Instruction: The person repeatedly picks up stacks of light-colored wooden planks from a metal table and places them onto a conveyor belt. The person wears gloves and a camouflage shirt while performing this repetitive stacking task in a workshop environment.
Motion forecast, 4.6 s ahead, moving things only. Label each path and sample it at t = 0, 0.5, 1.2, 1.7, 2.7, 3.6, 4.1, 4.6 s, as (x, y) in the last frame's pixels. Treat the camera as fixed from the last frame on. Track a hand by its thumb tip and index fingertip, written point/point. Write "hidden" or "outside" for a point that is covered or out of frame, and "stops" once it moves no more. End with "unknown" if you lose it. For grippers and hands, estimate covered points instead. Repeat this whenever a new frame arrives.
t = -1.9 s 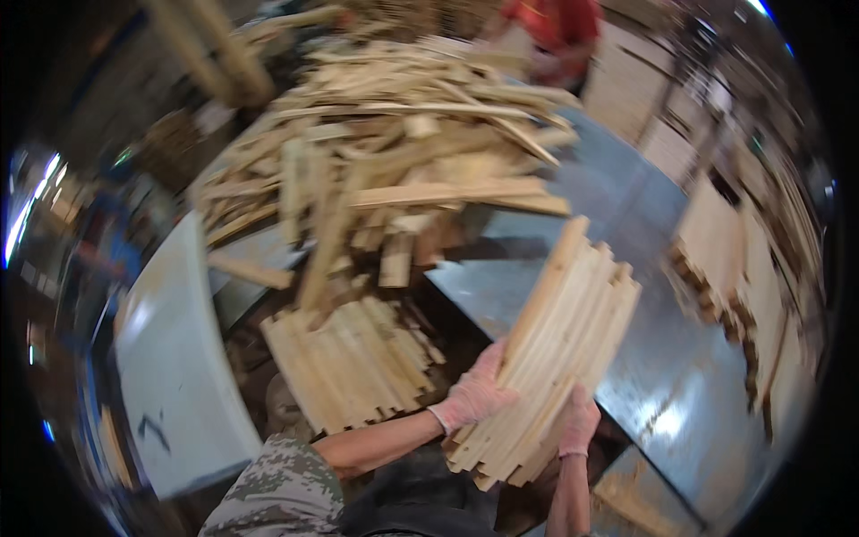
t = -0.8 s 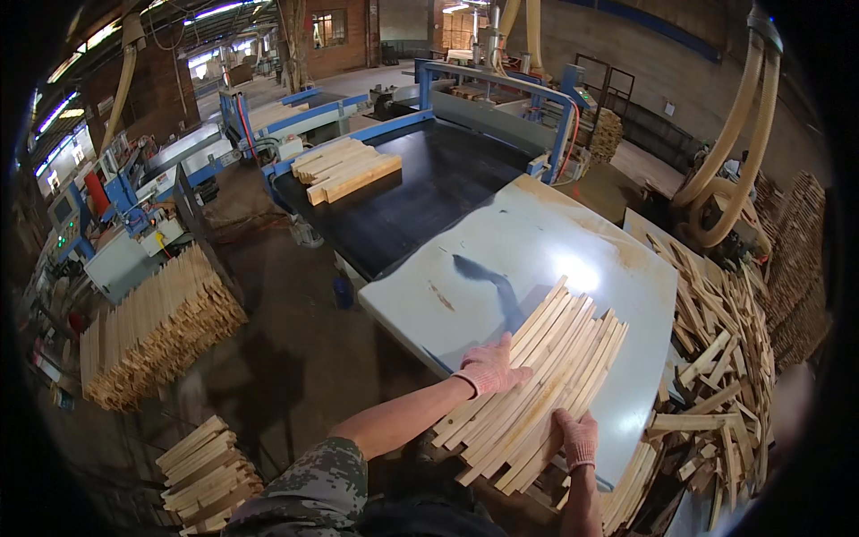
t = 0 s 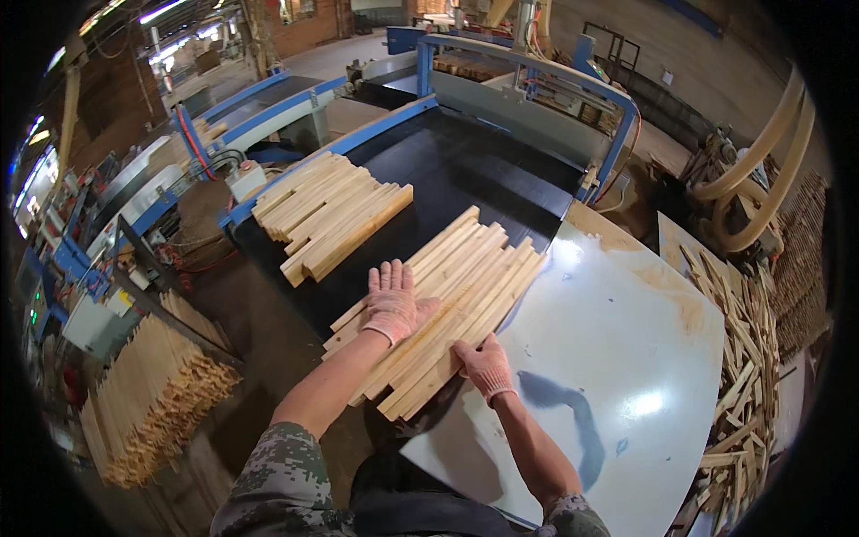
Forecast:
bundle of pale wooden strips: (436, 311) (399, 263) hidden hidden hidden hidden hidden hidden
right hand: (457, 343)/(473, 343) (407, 287)/(434, 290) outside outside unknown

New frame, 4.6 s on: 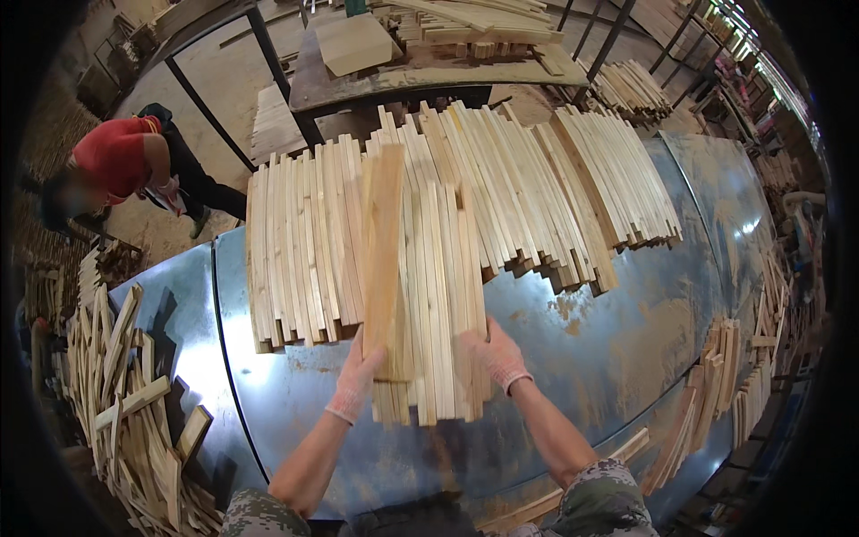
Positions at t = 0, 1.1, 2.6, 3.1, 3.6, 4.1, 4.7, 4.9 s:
bundle of pale wooden strips: (429, 302) (359, 484) (344, 459) (350, 462) (374, 507) outside hidden hidden
wide tan wooden plank: (384, 262) (310, 452) (588, 436) (582, 447) (582, 447) hidden hidden hidden
left hand: (384, 349)/(369, 322) (344, 505)/(321, 485) (323, 495)/(300, 482) (314, 480)/(294, 465) (360, 532)/(338, 509) outside unknown
right hand: (464, 335)/(481, 319) (390, 500)/(408, 479) (581, 475)/(595, 458) (483, 479)/(491, 458) (404, 499)/(419, 487) outside unknown

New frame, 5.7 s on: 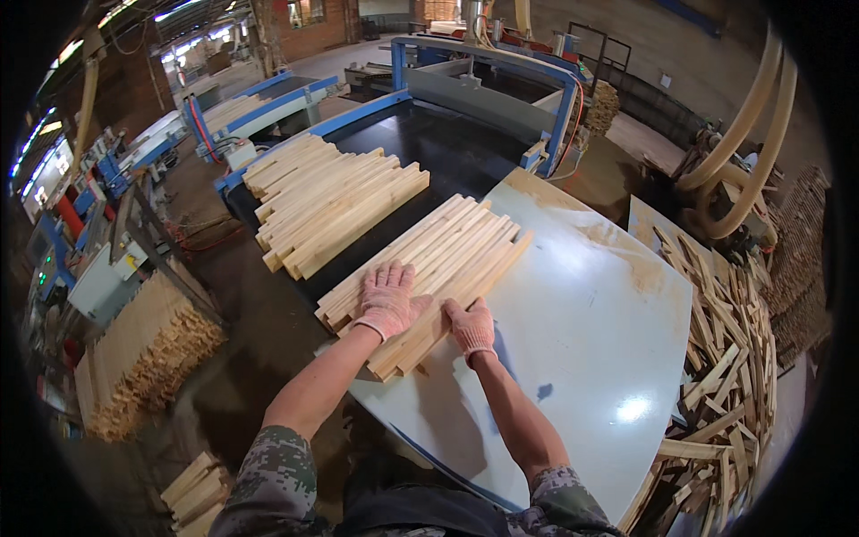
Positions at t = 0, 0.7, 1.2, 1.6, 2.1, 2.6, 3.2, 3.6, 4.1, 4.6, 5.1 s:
bundle of pale wooden strips: (427, 282) (427, 277) (421, 279) (415, 280) (438, 296) (493, 167) (493, 167) (493, 167) (493, 167) hidden hidden
small bunch of wooden strips: hidden (419, 271) (468, 305) (459, 291) (459, 291) (462, 291) (459, 305) (459, 305) (459, 305) (459, 305) hidden
left hand: (428, 299)/(408, 265) (387, 278)/(384, 246) unknown
right hand: (449, 303)/(465, 307) (408, 253)/(460, 244) (468, 291)/(510, 277) (418, 268)/(433, 274) (437, 290)/(459, 282) (453, 314)/(479, 303) (324, 317)/(352, 315) (298, 401)/(319, 409) (297, 506)/(288, 505) (319, 527)/(318, 525) outside

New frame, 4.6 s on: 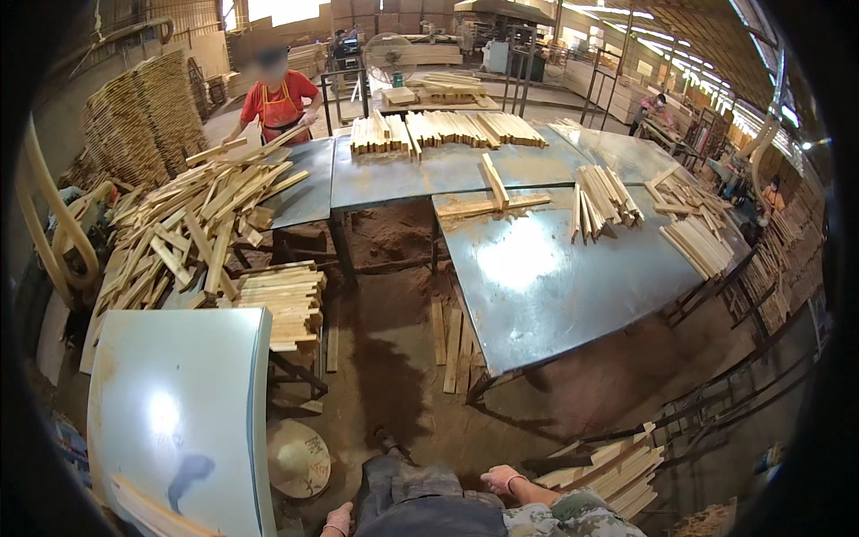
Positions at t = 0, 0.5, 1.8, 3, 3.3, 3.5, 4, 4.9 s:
narrow pale wooden plank: hidden hidden (381, 112) (386, 111) (394, 117) (400, 128) (447, 151) (487, 176)
left hand: (351, 502)/(356, 505) (356, 386)/(354, 398) (350, 232)/(351, 240) (388, 138)/(374, 140) (389, 144)/(385, 148) (392, 160)/(385, 160) (403, 191)/(404, 196) (440, 240)/(437, 252)
right hand: (483, 481)/(485, 482) (462, 407)/(466, 408) (418, 222)/(425, 221) (408, 160)/(413, 164) (399, 144)/(401, 148) (387, 145)/(393, 151) (446, 178)/(452, 180) (489, 197)/(508, 187)

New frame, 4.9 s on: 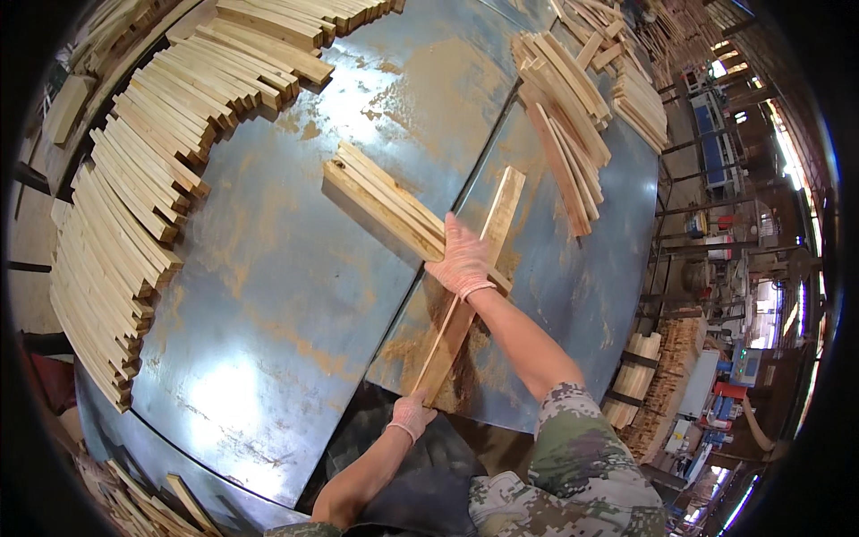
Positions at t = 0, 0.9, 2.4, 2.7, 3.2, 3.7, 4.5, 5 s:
narrow pale wooden plank: (409, 231) (401, 198) (421, 199) (421, 199) (421, 199) (421, 199) (421, 199) hidden
wide bundle of pale wooden strips: (127, 215) (127, 215) (124, 240) (129, 246) (206, 344) (220, 345) (275, 424) (280, 479)
left hand: (423, 389)/(423, 391) (374, 394)/(360, 410) (147, 363)/(133, 354) (152, 373)/(136, 363) (299, 480)/(270, 470) (211, 435)/(204, 434) (271, 494)/(265, 472) outside
right hand: (433, 261)/(454, 212) (397, 218)/(409, 166) (199, 216)/(195, 171) (205, 220)/(198, 181) (372, 364)/(368, 313) (258, 273)/(263, 242) (341, 359)/(331, 340) (276, 373)/(270, 366)

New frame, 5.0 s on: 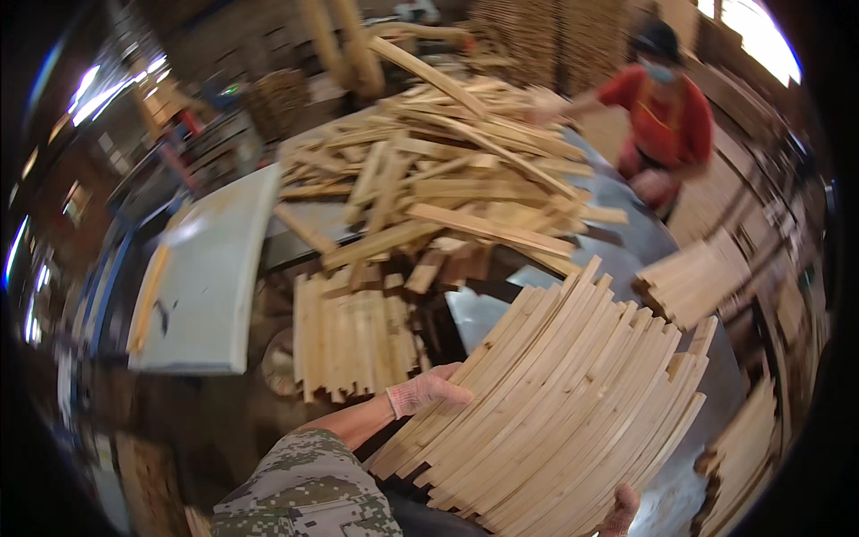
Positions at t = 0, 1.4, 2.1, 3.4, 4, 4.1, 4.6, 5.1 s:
small bunch of wooden strips: (152, 289) (152, 289) (164, 311) (102, 329) hidden hidden hidden hidden
wide bundle of pale wooden strips: (550, 409) (175, 344) (190, 298) (99, 311) (102, 305) (101, 299) hidden hidden
left hand: (471, 404)/(487, 377) (135, 343)/(148, 344) (123, 281)/(123, 277) (87, 313)/(83, 314) (97, 298)/(101, 292) (97, 291)/(103, 286) (132, 416)/(142, 421) (200, 462)/(215, 463)
right hand: (621, 489)/(619, 481) (237, 311)/(239, 315) (213, 267)/(217, 270) (104, 297)/(109, 299) (97, 327)/(103, 329) (93, 344)/(97, 348) (178, 476)/(179, 470) (241, 528)/(239, 526)

